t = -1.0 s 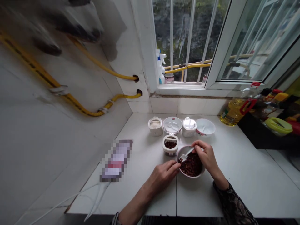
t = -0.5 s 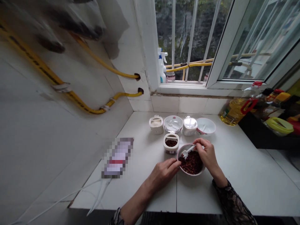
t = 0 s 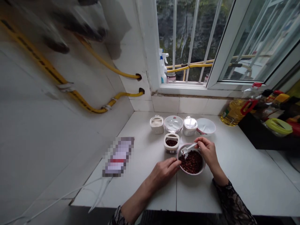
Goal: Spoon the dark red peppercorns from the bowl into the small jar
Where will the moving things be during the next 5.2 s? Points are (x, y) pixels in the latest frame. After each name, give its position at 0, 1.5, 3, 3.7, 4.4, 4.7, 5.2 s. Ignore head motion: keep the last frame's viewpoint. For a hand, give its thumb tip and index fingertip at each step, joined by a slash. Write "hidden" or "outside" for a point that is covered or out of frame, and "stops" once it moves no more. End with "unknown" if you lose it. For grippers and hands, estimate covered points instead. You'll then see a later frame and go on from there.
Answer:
small white plastic spoon: (189, 148) (188, 152) (188, 152) (189, 151) (186, 153) (188, 151) (185, 139)
right hand: (197, 141)/(195, 142) (197, 145)/(192, 147) (195, 145)/(191, 147) (197, 144)/(192, 146) (193, 146)/(188, 149) (196, 144)/(192, 146) (197, 137)/(193, 136)

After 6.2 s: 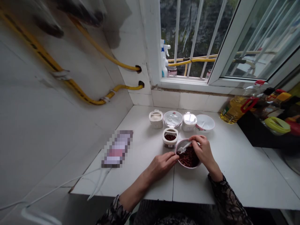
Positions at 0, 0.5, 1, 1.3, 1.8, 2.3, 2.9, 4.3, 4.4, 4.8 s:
small white plastic spoon: (186, 147) (187, 146) (176, 137) (189, 140) (186, 147) (187, 146) (176, 137) (187, 146) (187, 146) (188, 141)
right hand: (194, 140)/(189, 142) (195, 139)/(192, 140) (187, 139)/(180, 137) (199, 137)/(194, 137) (193, 141)/(189, 142) (195, 140)/(192, 141) (187, 140)/(180, 139) (195, 140)/(190, 142) (195, 140)/(191, 142) (196, 136)/(194, 137)

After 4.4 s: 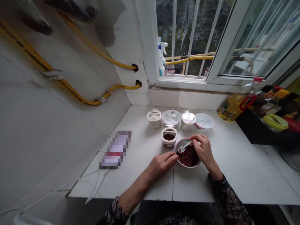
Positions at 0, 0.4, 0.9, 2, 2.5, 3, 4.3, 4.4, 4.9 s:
small white plastic spoon: (186, 146) (187, 140) (176, 136) (185, 146) (187, 145) (182, 135) (186, 146) (186, 145) (187, 144)
right hand: (194, 139)/(190, 141) (195, 135)/(193, 136) (188, 139)/(180, 138) (193, 139)/(189, 141) (195, 139)/(192, 140) (194, 132)/(191, 131) (194, 139)/(189, 141) (194, 139)/(190, 141) (196, 137)/(192, 137)

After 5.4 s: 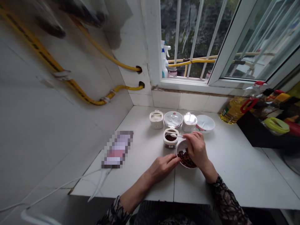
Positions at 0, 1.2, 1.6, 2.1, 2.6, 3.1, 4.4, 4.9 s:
small white plastic spoon: (178, 136) (188, 148) (186, 147) (187, 147) (188, 147) (176, 138) (187, 148) (188, 147)
right hand: (189, 138)/(182, 138) (196, 140)/(192, 142) (191, 142)/(187, 144) (195, 141)/(190, 142) (195, 140)/(192, 142) (187, 141)/(180, 139) (195, 141)/(191, 143) (195, 141)/(191, 143)

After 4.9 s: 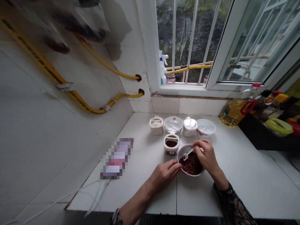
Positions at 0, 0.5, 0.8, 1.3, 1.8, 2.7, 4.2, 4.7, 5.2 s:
small white plastic spoon: (189, 153) (189, 152) (186, 141) (191, 146) (187, 154) (187, 154) (189, 146) (187, 142) (189, 153)
right hand: (197, 146)/(192, 148) (198, 145)/(194, 147) (197, 139)/(194, 138) (201, 142)/(197, 142) (193, 148)/(189, 151) (193, 147)/(189, 150) (198, 141)/(195, 142) (198, 142)/(192, 140) (194, 147)/(189, 150)

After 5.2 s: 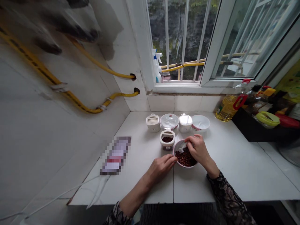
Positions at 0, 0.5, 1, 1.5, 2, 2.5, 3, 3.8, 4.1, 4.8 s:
small white plastic spoon: (184, 148) (185, 145) (173, 139) (183, 149) (185, 147) (184, 147) (184, 137) (184, 147) stops
right hand: (189, 142)/(184, 144) (193, 139)/(189, 140) (185, 140)/(178, 140) (188, 143)/(184, 145) (192, 140)/(188, 142) (192, 140)/(188, 141) (193, 133)/(191, 133) (189, 141)/(185, 143) (189, 141)/(185, 144) (191, 140)/(187, 142)

